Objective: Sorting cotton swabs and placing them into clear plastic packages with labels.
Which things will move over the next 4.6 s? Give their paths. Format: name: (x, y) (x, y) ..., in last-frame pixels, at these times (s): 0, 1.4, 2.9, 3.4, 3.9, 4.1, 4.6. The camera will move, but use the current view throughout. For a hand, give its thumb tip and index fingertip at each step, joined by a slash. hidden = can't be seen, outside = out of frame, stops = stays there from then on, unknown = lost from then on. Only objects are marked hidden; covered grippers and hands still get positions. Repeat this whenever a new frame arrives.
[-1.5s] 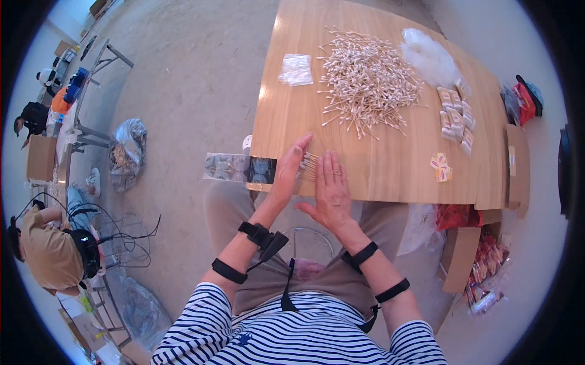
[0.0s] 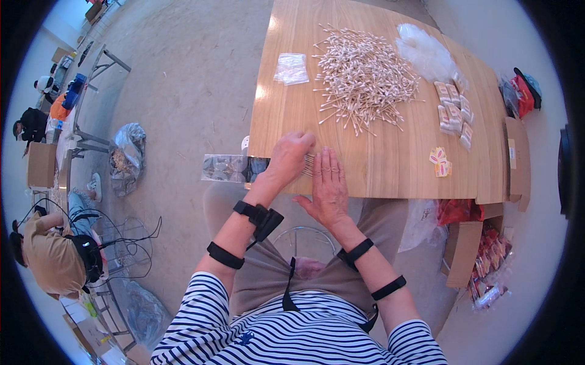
small bunch of cotton swabs: (310, 165) (307, 165) (292, 170) (294, 169) (295, 169) (296, 168) (301, 170)
left hand: (306, 149)/(309, 146) (299, 145)/(306, 135) (270, 151)/(284, 137) (283, 194)/(292, 160) (286, 187)/(290, 158) stops

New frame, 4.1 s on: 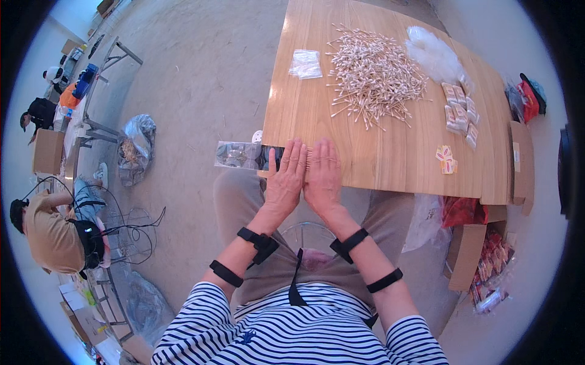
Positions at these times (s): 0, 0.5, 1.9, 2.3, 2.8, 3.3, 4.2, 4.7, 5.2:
left hand: (299, 176)/(303, 147) (297, 175)/(302, 146) (292, 162)/(293, 160) (296, 158)/(296, 157) (293, 159)/(294, 158) (294, 156)/(294, 154) (295, 156)/(297, 151) (288, 142)/(300, 132) (290, 145)/(297, 133)
right hand: (308, 172)/(320, 144) (316, 190)/(337, 154) (309, 187)/(318, 144) stops

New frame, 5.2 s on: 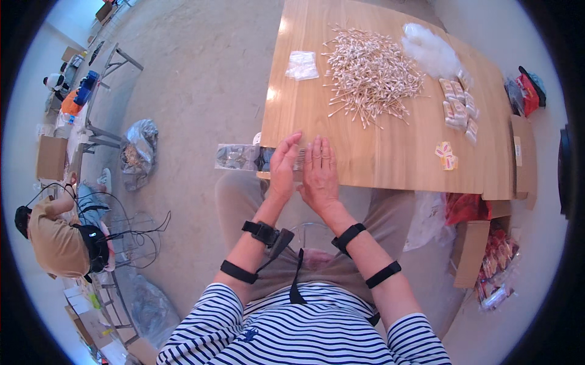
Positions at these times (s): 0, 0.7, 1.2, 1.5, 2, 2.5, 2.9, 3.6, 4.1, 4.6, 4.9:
yellow and pink paper label: hidden hidden hidden hidden hidden (434, 149) (442, 151) (450, 151) (308, 187) (278, 192) (285, 195)
left hand: (289, 146)/(296, 134) (304, 176)/(304, 149) (295, 185)/(299, 149) (297, 188)/(299, 149) (299, 194)/(297, 149) (300, 197)/(297, 151) (298, 202)/(296, 166) (335, 298)/(359, 271) (306, 203)/(306, 186) (280, 197)/(283, 191) (288, 204)/(291, 200)
right hand: (302, 182)/(312, 144) (307, 177)/(313, 148) (414, 151)/(419, 151) (442, 151)/(455, 146) (433, 149)/(444, 146) (428, 149)/(437, 146) (443, 145)/(444, 147) (451, 145)/(450, 147) (321, 175)/(321, 175) (288, 190)/(296, 192) (292, 196)/(302, 199)

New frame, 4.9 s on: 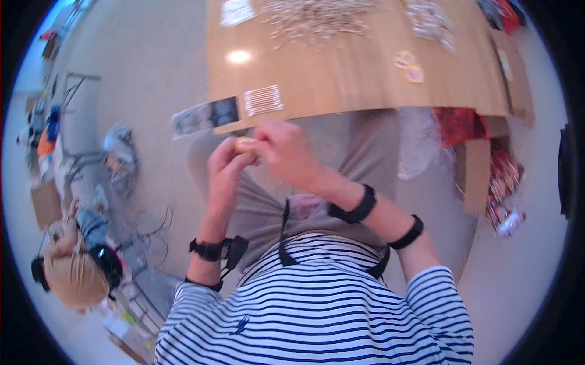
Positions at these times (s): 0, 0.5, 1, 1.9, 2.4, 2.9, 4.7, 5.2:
yellow and pink paper label: (244, 145) (256, 146) (250, 163) (283, 123) (190, 184) (143, 197) (216, 177) (292, 84)
left hand: (251, 154)/(254, 149) (264, 153)/(265, 152) (254, 169)/(252, 167) (158, 216)/(141, 189) (186, 182)/(186, 180) (141, 195)/(141, 197) (213, 169)/(214, 168) (239, 133)/(238, 121)
right hand: (249, 144)/(262, 144) (268, 143)/(274, 140) (258, 157)/(261, 153) (284, 114)/(286, 118) (216, 167)/(215, 161) (226, 164)/(223, 151) (225, 172)/(229, 167) (298, 84)/(298, 90)

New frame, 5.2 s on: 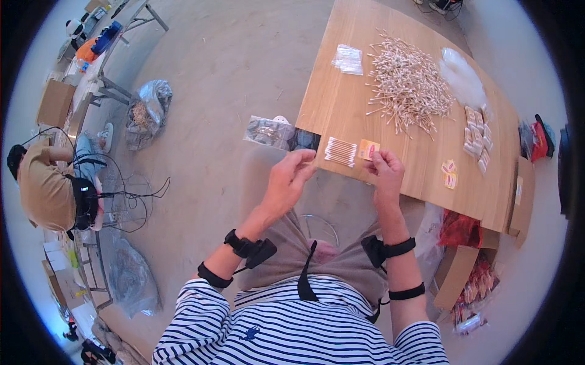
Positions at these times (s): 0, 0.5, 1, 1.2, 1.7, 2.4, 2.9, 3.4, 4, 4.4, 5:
yellow and pink paper label: (368, 150) (365, 164) (367, 162) (364, 161) (364, 160) (385, 155) stops
left hand: (310, 167)/(314, 156) (314, 153)/(319, 147) (315, 151)/(320, 146) (316, 152)/(320, 146) (317, 151)/(321, 144) (282, 160)/(283, 153) (272, 160)/(267, 155) (275, 135)/(273, 139) (275, 149)/(276, 152) (316, 135)/(318, 127) (323, 133)/(325, 126)
right hand: (372, 151)/(369, 156) (371, 166)/(366, 170) (372, 163)/(367, 168) (369, 162)/(364, 167) (370, 159)/(365, 165) (388, 155)/(392, 159) (314, 187)/(341, 142) (311, 187)/(337, 142) (311, 183)/(341, 139) (325, 183)/(356, 142) (325, 163)/(338, 137)

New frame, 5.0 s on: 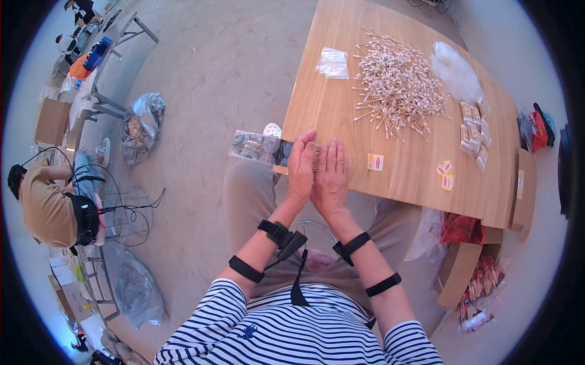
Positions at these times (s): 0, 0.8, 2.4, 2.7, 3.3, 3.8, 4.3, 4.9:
left hand: (310, 144)/(313, 135) (311, 141)/(317, 135) (244, 178)/(255, 174) (249, 177)/(259, 173) (256, 179)/(266, 175) (266, 180)/(277, 177) (262, 168)/(272, 165) (271, 173)/(279, 171)
right hand: (316, 173)/(327, 145) (315, 175)/(327, 147) (395, 196)/(398, 192) (423, 190)/(436, 178) (473, 162)/(503, 142) (349, 175)/(368, 146) (456, 158)/(435, 139) (396, 177)/(405, 169)

